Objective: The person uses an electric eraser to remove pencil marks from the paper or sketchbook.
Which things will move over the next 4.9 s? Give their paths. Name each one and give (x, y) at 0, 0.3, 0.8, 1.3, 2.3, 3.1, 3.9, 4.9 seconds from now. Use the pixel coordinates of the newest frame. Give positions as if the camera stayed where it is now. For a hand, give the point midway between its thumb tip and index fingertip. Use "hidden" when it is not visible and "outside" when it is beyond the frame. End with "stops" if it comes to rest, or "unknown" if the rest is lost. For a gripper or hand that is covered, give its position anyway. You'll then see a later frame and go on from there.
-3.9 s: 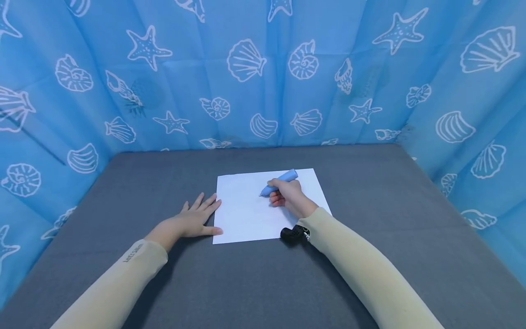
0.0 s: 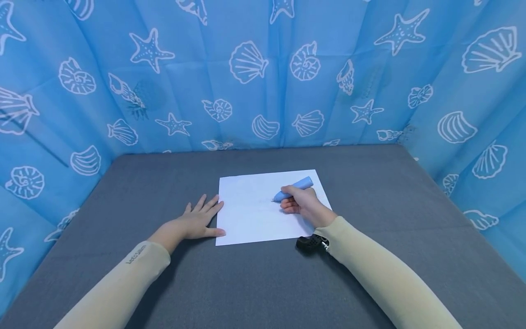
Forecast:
blue electric eraser: (293, 188) (285, 189) (302, 188) (282, 189) (297, 186) (292, 188) (314, 184) (338, 205)
right hand: (287, 193) (280, 194) (296, 192) (276, 194) (290, 190) (289, 190) (311, 187) (347, 203)

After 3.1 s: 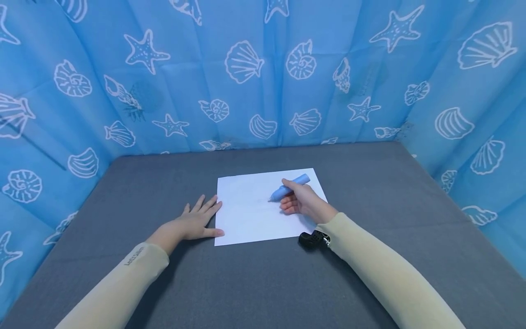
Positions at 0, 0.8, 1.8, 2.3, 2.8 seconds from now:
blue electric eraser: (290, 187) (312, 183) (336, 203) (332, 206) hidden
right hand: (287, 189) (309, 185) (345, 201) (338, 209) unknown

